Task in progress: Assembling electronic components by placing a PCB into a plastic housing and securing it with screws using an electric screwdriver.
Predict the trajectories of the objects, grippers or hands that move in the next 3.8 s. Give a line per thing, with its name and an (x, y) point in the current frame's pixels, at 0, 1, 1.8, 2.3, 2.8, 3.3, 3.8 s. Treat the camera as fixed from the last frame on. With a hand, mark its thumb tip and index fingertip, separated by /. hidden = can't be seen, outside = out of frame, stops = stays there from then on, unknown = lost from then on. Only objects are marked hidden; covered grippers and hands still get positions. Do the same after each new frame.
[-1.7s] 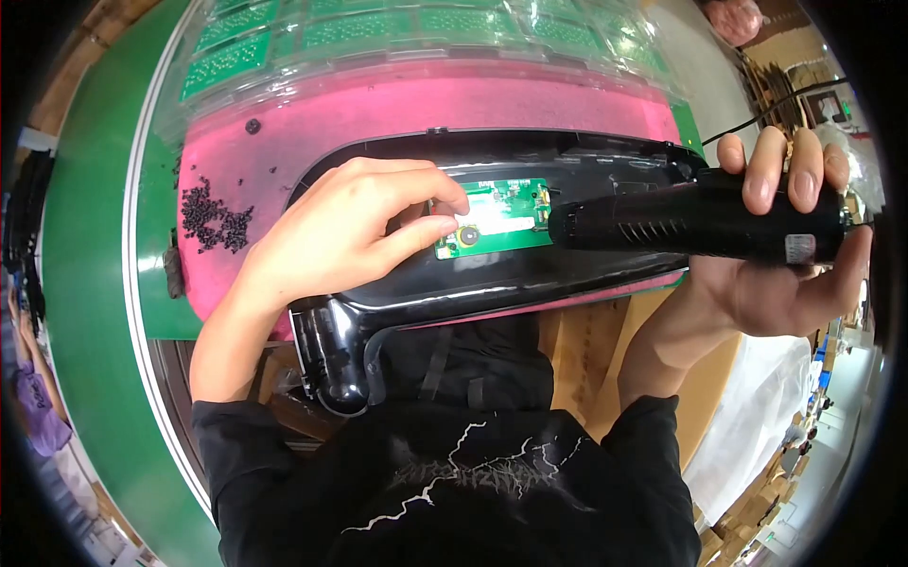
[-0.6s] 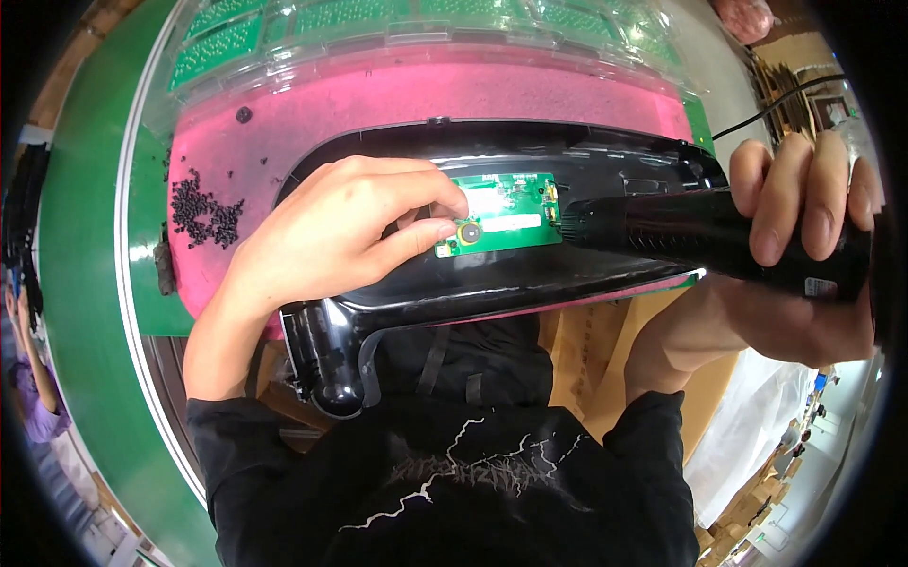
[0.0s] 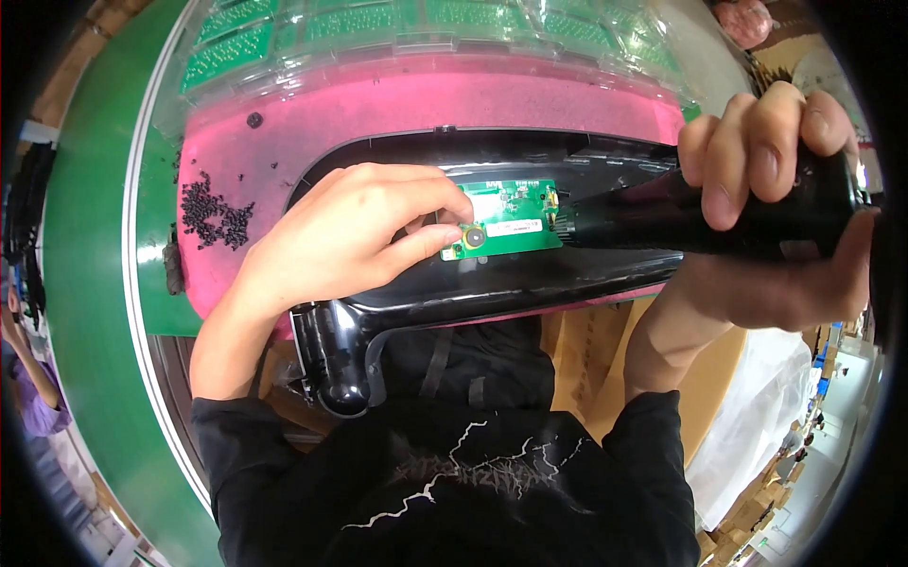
black electric screwdriver: (702, 213) (587, 72) stops
black plastic housing with circuit board: (497, 276) (492, 263) (141, 522) (141, 497) (154, 549) hidden hidden
left hand: (449, 234)/(454, 217) (427, 157)/(413, 141) (167, 465)/(150, 449) (152, 483)/(155, 491) (169, 404)/(135, 429) (403, 283)/(443, 253) (417, 278)/(466, 243)
right hand: (862, 276)/(811, 144) (777, 149)/(751, 118) outside outside (741, 300)/(756, 284) (671, 348)/(688, 333) (748, 363)/(744, 360)

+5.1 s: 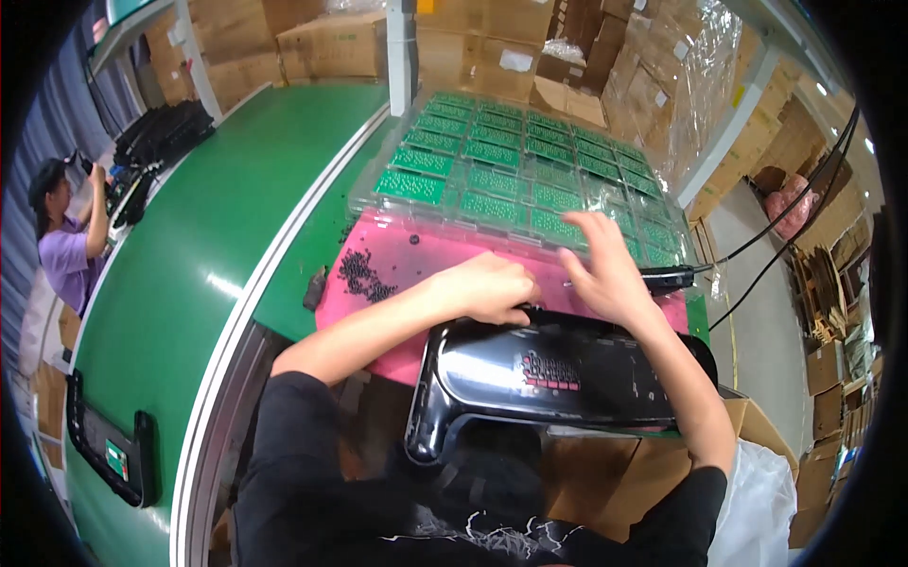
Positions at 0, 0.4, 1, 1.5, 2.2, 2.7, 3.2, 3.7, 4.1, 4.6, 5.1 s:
black electric screwdriver: (658, 279) (658, 279) (658, 279) (658, 279) (658, 279) (658, 279) (658, 279) (658, 279) (658, 279) (621, 231) (614, 261)
black plastic housing: (553, 371) (551, 362) (544, 390) (544, 390) (544, 390) (544, 390) (544, 390) (544, 390) (544, 390) (550, 373) (548, 371)
green circuit board: hidden hidden (556, 265) (572, 317) (549, 359) (546, 359) (545, 359) (549, 359) (551, 354) (550, 341) (552, 337)
left hand: (520, 323)/(521, 301) (524, 305)/(512, 291) (499, 271)/(532, 225) (518, 329)/(546, 271) (496, 372)/(518, 325) (497, 371)/(519, 325) (499, 372)/(521, 325) (502, 375)/(522, 324) (533, 364)/(524, 316) (531, 336)/(521, 303) (532, 326)/(532, 306)
right hand: (565, 254)/(570, 219) (484, 186)/(497, 163) (573, 272)/(567, 248) (613, 343)/(627, 301) (578, 397)/(592, 348) (578, 393)/(589, 345) (579, 394)/(589, 345) (581, 395)/(595, 340) (684, 290)/(697, 267) (632, 213)/(628, 197) (653, 233)/(627, 222)

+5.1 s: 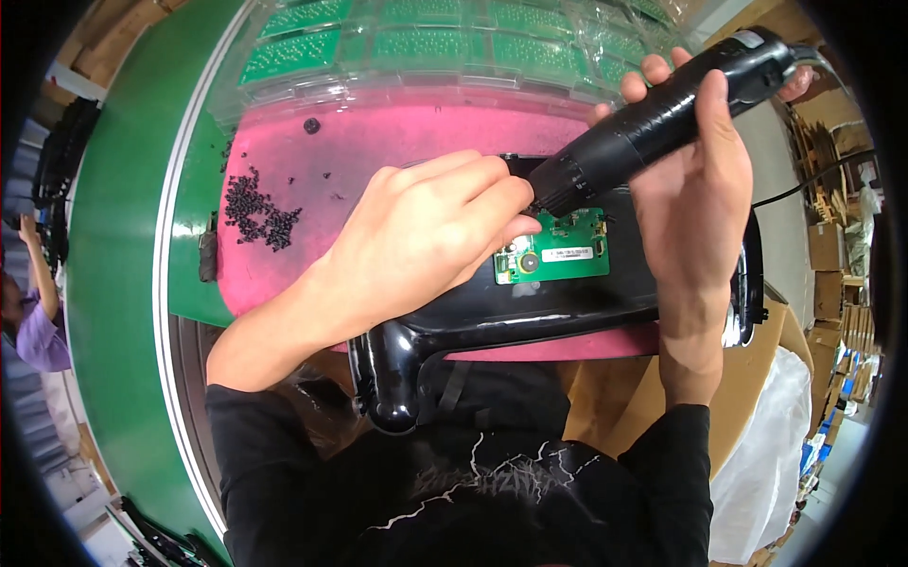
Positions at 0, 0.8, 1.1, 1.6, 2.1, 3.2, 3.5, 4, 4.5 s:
black electric screwdriver: (660, 123) (692, 245) (694, 255) (719, 217) (733, 203) (732, 196) (729, 197) (729, 193) (726, 182)
left hand: (515, 229)/(510, 199) (522, 250)/(517, 236) (525, 253)/(515, 239) (517, 253)/(489, 243) (508, 269)/(506, 249) (509, 249)/(502, 240) (520, 249)/(502, 243) stops
right hand: (722, 81)/(663, 50) (863, 302)/(817, 187) (859, 328)/(817, 195) (849, 279)/(809, 178) (797, 227)/(729, 149) (790, 227)/(720, 146) (785, 224)/(715, 141) (787, 234)/(698, 137) (787, 230)/(705, 144)

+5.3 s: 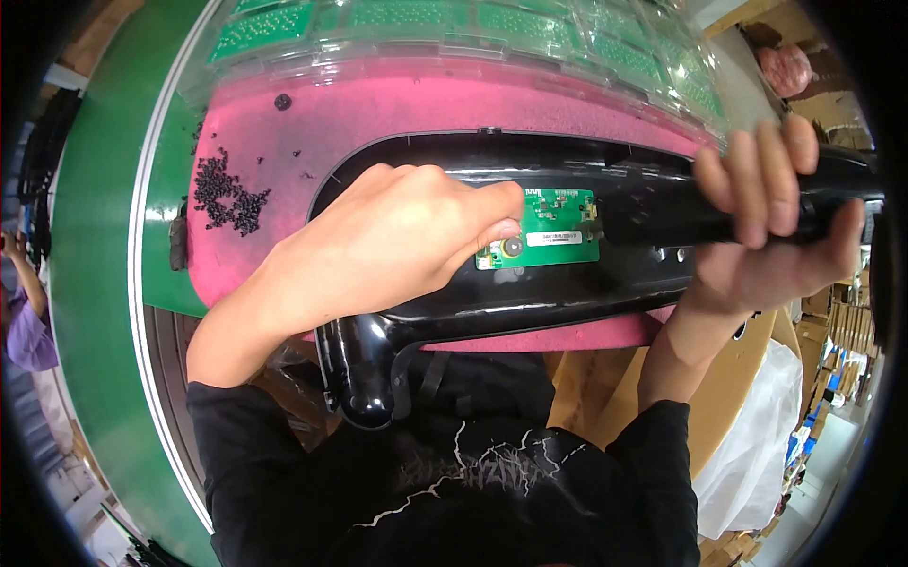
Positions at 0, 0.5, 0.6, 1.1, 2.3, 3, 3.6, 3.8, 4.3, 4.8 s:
black electric screwdriver: (724, 203) (710, 180) (695, 163) (692, 182) (676, 177) (697, 216) (668, 280) (659, 276) (666, 274) (651, 282)
green circuit board: (542, 227) (519, 224) stops
left hand: (493, 232)/(490, 225) (516, 238)/(497, 207) (515, 229)/(494, 198) (474, 129)/(474, 124) (476, 218)/(473, 195) (429, 113)/(428, 77) (276, 134)/(283, 127) (289, 125)/(291, 119) (444, 99)/(428, 86) (488, 206)/(486, 185)
right hand: (859, 221)/(805, 159) (820, 176)/(782, 115) (789, 159)/(757, 101) (794, 199)/(759, 93) (772, 305)/(702, 33) (793, 363)/(737, 67) (678, 489)/(681, 199) (704, 447)/(698, 167) (715, 427)/(726, 171) (669, 436)/(692, 108)

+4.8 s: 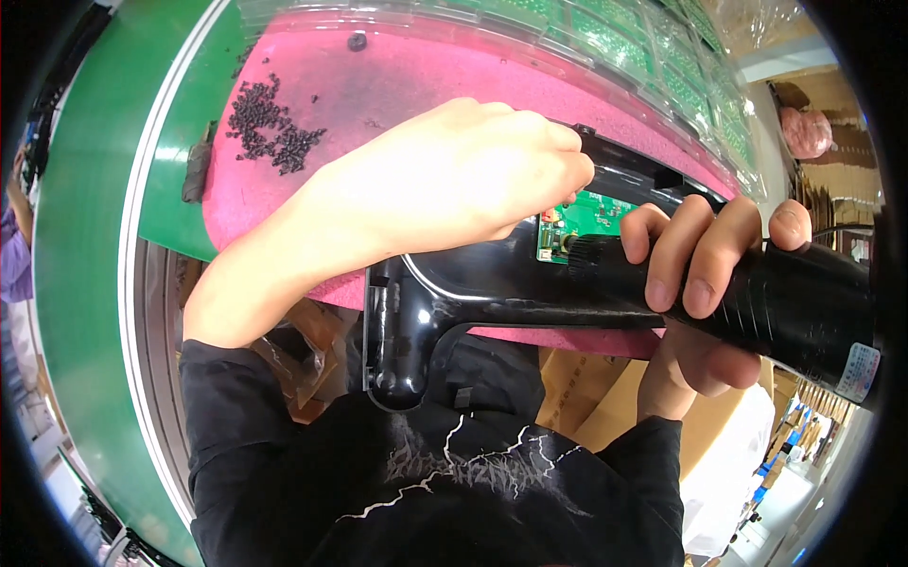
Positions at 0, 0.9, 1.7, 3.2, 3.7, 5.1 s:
black electric screwdriver: (741, 295) (739, 274) (746, 284) (779, 270) (789, 260) (715, 165)
white foam wrapping sheet: (729, 475) (729, 475) (729, 475) (729, 475) (729, 475) (679, 445)
left hand: (560, 200)/(561, 180) (546, 218)/(546, 192) (542, 241)/(539, 208) (529, 223)/(551, 211) (532, 218)/(545, 206) unknown
right hand: (746, 417)/(782, 172) (734, 418)/(748, 185) (755, 435)/(823, 218) (825, 350)/(801, 238) (815, 359)/(771, 237) (694, 466)/(694, 488)

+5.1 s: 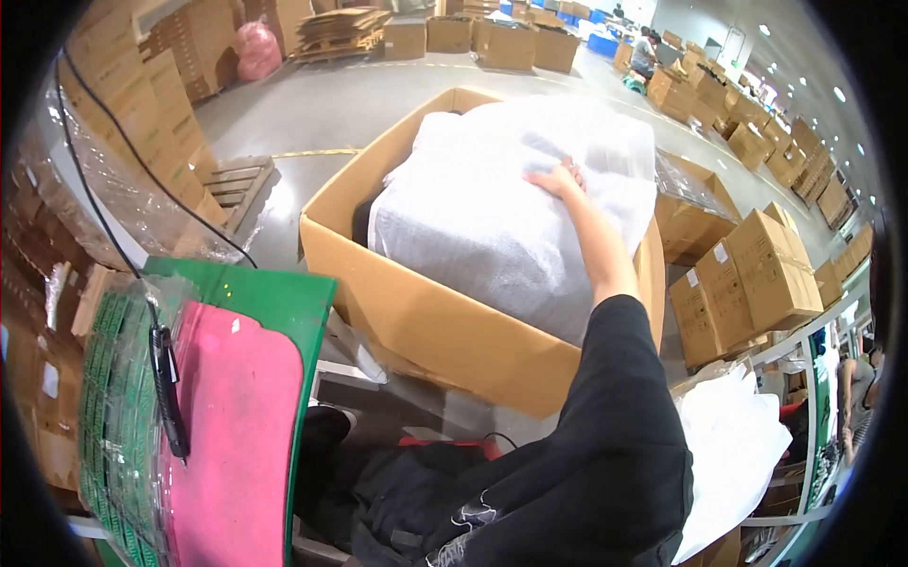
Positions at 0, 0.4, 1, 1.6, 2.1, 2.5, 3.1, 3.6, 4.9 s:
white foam wrapping sheet: (511, 206) (508, 212) (466, 197) (501, 227) (512, 168) (307, 526) (711, 453) (742, 434) (703, 397)
right hand: (528, 177)/(562, 157) (545, 153)/(548, 155) (465, 264)/(449, 243) (478, 225)/(480, 215) outside (424, 490)/(418, 490) (590, 445)/(639, 377) (718, 452)/(731, 444) (576, 464)/(570, 455)

